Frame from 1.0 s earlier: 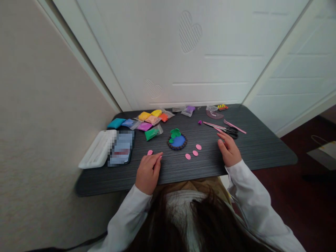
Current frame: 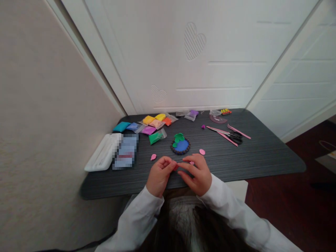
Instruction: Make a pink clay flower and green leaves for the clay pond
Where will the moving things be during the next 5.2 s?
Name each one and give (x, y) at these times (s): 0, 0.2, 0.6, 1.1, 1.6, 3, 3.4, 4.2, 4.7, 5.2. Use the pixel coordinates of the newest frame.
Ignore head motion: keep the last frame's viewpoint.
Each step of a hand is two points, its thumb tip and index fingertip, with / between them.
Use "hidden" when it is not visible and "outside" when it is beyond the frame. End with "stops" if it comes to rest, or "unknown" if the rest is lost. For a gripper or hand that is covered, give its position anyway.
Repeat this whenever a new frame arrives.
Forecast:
pink clay petal: (175, 165) (177, 164) (181, 170) hidden hidden (215, 147) (215, 147) (215, 148) hidden hidden
left hand: (175, 163)/(173, 165) (176, 164)/(175, 165) (174, 163)/(178, 173) (164, 157)/(167, 162) stops
right hand: (182, 173)/(179, 166) (181, 173)/(179, 164) (181, 176)/(182, 174) (218, 147)/(218, 151) (218, 148)/(218, 157) (214, 158)/(214, 147) (213, 161)/(212, 149) (215, 159)/(215, 146) stops

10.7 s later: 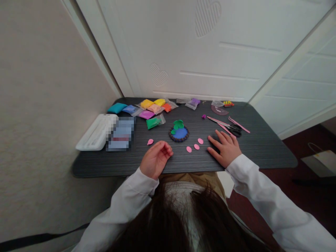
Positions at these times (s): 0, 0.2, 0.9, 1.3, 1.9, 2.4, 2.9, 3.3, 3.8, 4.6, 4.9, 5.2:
pink clay lump: (150, 141) (150, 141) (150, 141) (150, 141) (150, 141) (150, 141) (152, 142) (153, 144) (154, 143) (169, 149) (175, 149) (177, 149)
left hand: (164, 143)/(166, 147) (164, 143)/(166, 148) (164, 143)/(166, 147) (164, 143)/(166, 148) (163, 143)/(166, 148) (158, 146)/(158, 138) (155, 145)/(155, 143) (158, 147)/(157, 143) (154, 145)/(156, 139) (169, 142)/(168, 149) (173, 144)/(174, 145) (177, 148)/(178, 149)
right hand: (210, 149)/(209, 138) (210, 149)/(210, 138) (210, 148)/(209, 138) (210, 150)/(209, 138) (211, 149)/(209, 138) (219, 143)/(220, 132) (222, 141)/(222, 133) (223, 141)/(222, 133) (224, 141)/(223, 134) (182, 156)/(181, 150) stops

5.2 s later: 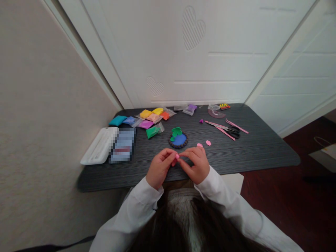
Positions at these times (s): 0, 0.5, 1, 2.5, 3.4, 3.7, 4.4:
pink clay lump: (176, 157) (178, 159) (177, 158) (167, 152) (176, 156) (174, 154) (177, 156)
left hand: (176, 155)/(177, 156) (178, 158)/(178, 157) (177, 156)/(176, 155) (165, 150)/(163, 148) (177, 158)/(176, 155) (174, 155)/(173, 153) (177, 158)/(176, 155)
right hand: (181, 160)/(180, 156) (181, 161)/(180, 159) (181, 160)/(179, 156) (180, 166)/(179, 165) (181, 160)/(180, 159) (181, 165)/(180, 164) (182, 161)/(181, 160)

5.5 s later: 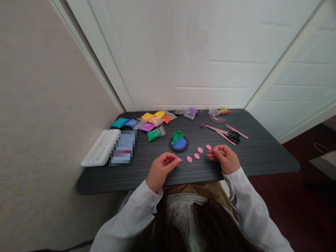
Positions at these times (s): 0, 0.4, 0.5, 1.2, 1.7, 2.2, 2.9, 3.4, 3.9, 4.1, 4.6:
right hand: (214, 149)/(215, 150) (213, 152)/(216, 152) (213, 151)/(213, 148) (217, 149)/(213, 152) (212, 152)/(215, 151) (212, 152)/(213, 153) (212, 154)/(217, 159) (218, 150)/(218, 162) (216, 151)/(214, 152) (216, 151)/(218, 156) (213, 152)/(210, 153)

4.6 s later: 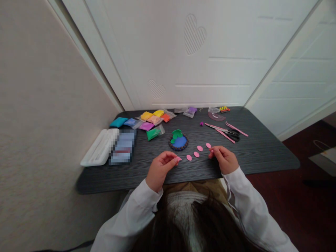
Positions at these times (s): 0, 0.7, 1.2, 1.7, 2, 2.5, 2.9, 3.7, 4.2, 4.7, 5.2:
small pink clay bit: (212, 150) (209, 153) (209, 154) (209, 156) (209, 155) (210, 155) (210, 155) (210, 155) (211, 155) (211, 154) hidden
right hand: (213, 150)/(210, 151) (211, 156)/(208, 153) (210, 159)/(209, 153) (212, 159)/(210, 157) (210, 157)/(207, 152) (211, 168)/(209, 153) (208, 173)/(205, 156) (208, 170)/(208, 154) (210, 166)/(210, 151) (210, 167)/(210, 152) (207, 171)/(207, 155)

